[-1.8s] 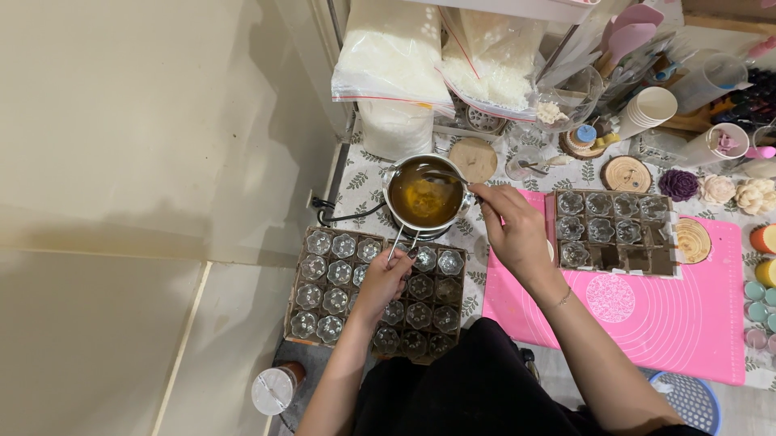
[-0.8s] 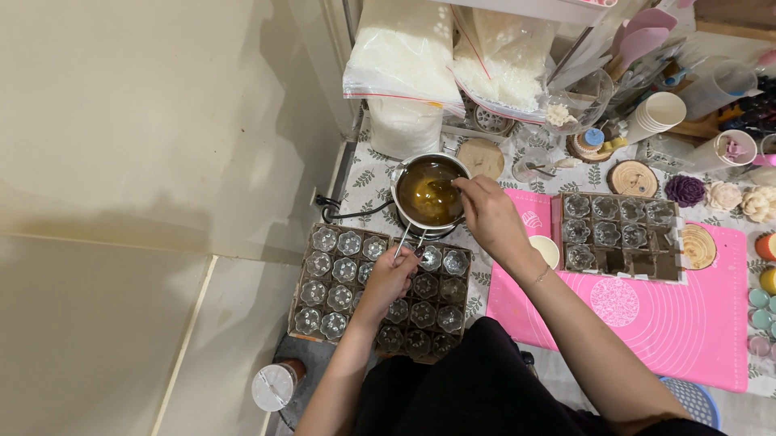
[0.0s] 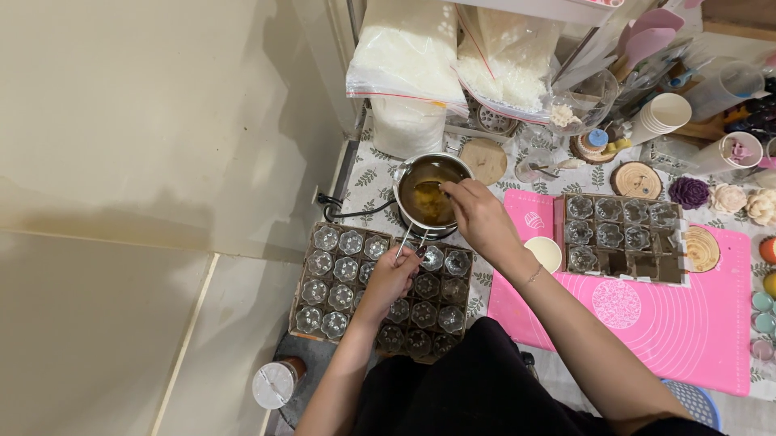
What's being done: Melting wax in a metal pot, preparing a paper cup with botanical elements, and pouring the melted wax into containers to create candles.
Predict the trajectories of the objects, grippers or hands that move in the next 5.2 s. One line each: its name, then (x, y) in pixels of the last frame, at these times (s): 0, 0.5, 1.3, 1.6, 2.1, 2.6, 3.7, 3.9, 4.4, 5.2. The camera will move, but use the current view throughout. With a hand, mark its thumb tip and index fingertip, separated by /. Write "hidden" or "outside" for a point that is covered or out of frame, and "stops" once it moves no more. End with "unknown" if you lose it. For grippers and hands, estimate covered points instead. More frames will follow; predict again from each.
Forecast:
right hand: (452, 202)/(445, 187) (455, 204)/(449, 190) (464, 209)/(456, 195) (462, 210)/(455, 194) (470, 201)/(463, 185) (450, 202)/(443, 186) (470, 194)/(464, 182) (476, 201)/(466, 187) (463, 203)/(455, 187) (473, 183)/(467, 177)

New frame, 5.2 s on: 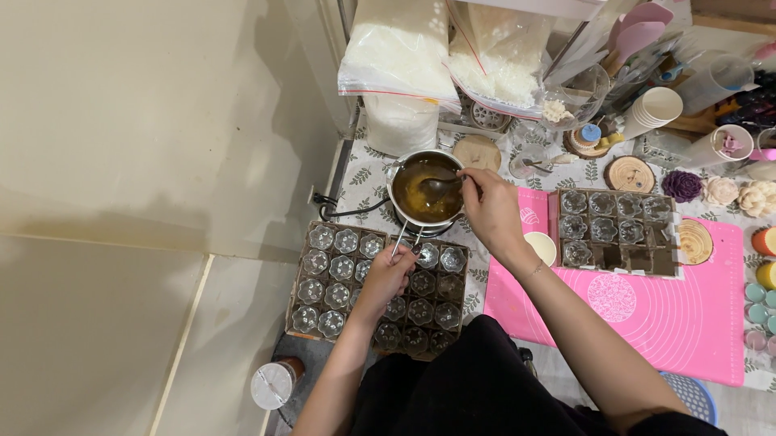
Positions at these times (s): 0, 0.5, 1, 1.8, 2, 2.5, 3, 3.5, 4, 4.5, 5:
metal spoon: (445, 183) (434, 191) (439, 194) (435, 190) (431, 195) (432, 201) (437, 196) (431, 196) (429, 197) (434, 193) (450, 176)
right hand: (468, 180)/(463, 174) (455, 196)/(447, 184) (461, 187)/(456, 179) (455, 189)/(449, 180) (449, 195)/(444, 184) (453, 204)/(445, 192) (457, 200)/(451, 187) (450, 207)/(443, 194) (448, 207)/(440, 193) (455, 202)/(447, 188) (472, 190)/(464, 177)

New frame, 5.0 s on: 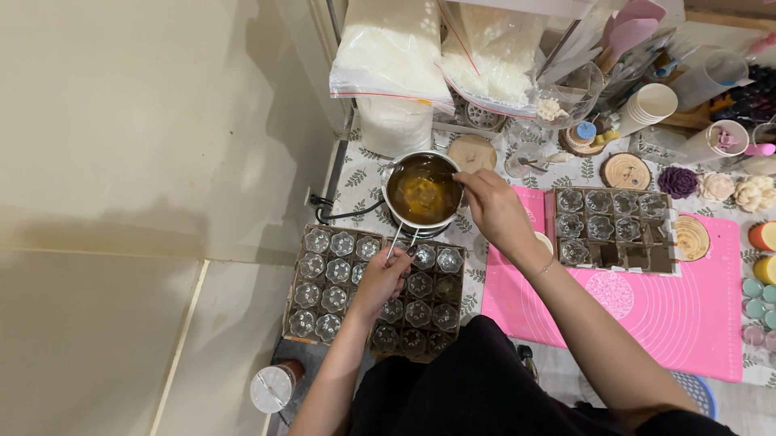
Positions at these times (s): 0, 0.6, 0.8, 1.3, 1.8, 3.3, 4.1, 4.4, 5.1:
metal spoon: (444, 177) (441, 195) (441, 188) (448, 190) (434, 197) (440, 173) (434, 196) (446, 178) (438, 202)
right hand: (466, 190)/(458, 177) (469, 195)/(458, 189) (471, 190)/(460, 184) (469, 205)/(461, 190) (458, 203)/(448, 193) (466, 194)/(457, 178) (460, 207)/(451, 194) (470, 197)/(462, 180) (460, 219)/(452, 205)

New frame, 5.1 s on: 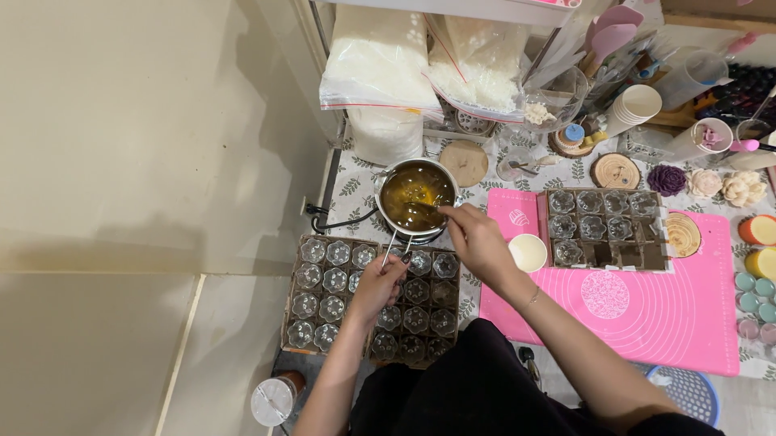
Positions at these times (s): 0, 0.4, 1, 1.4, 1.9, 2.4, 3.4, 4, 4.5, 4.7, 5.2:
metal spoon: (428, 207) (427, 193) (428, 187) (416, 211) (416, 182) (435, 193) (431, 179) (424, 212) (440, 179) (447, 180) (434, 183)
right hand: (451, 222)/(442, 209) (452, 208)/(444, 193) (455, 207)/(444, 191) (443, 225)/(431, 210) (435, 192)/(426, 180) (460, 204)/(451, 192) (459, 197)/(447, 181) (450, 220)/(439, 210) (468, 196)/(457, 183) (475, 197)/(465, 183) (461, 204)/(449, 188)

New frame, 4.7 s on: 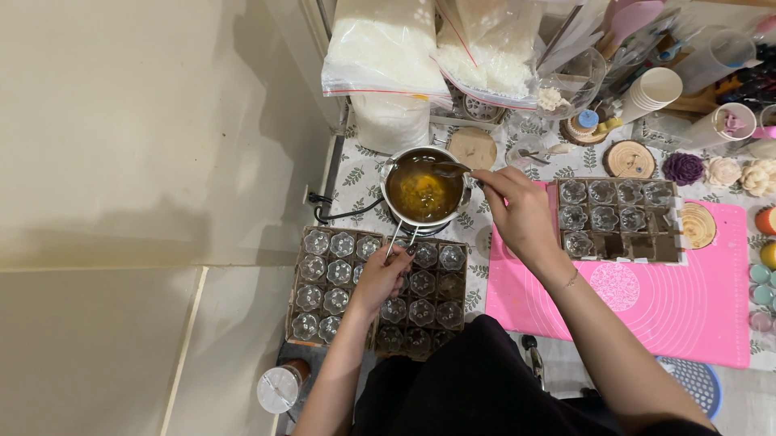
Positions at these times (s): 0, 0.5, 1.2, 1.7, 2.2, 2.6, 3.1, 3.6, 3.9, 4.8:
metal spoon: (456, 170) (442, 173) (438, 194) (453, 171) (435, 194) (428, 209) (419, 217) stops
right hand: (485, 187)/(475, 173) (470, 194)/(457, 177) (465, 211)/(456, 198) (477, 196)/(468, 178) (458, 221)/(451, 203) (456, 233)/(446, 217) (440, 248)/(433, 228) stops

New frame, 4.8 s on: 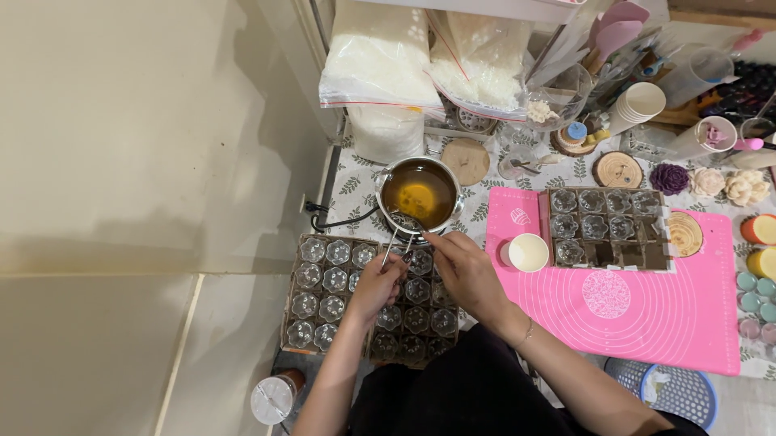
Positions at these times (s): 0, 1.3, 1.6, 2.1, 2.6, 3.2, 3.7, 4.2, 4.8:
metal spoon: (413, 226) (415, 223) (417, 223) (425, 217) (429, 219) (426, 218) (431, 219) (438, 208) (446, 196)
bunch of metal wick tabs: (404, 220) (404, 217) (406, 219) (404, 218) (402, 216) (402, 216) (403, 216) (407, 206) (416, 191)
right hand: (436, 254)/(427, 235) (437, 248)/(428, 230) (440, 245)/(431, 228) (453, 228)/(442, 217) (460, 234)/(447, 220) (454, 235)/(444, 220) (462, 228)/(450, 217) (474, 213)/(461, 205) (486, 204)/(472, 193)

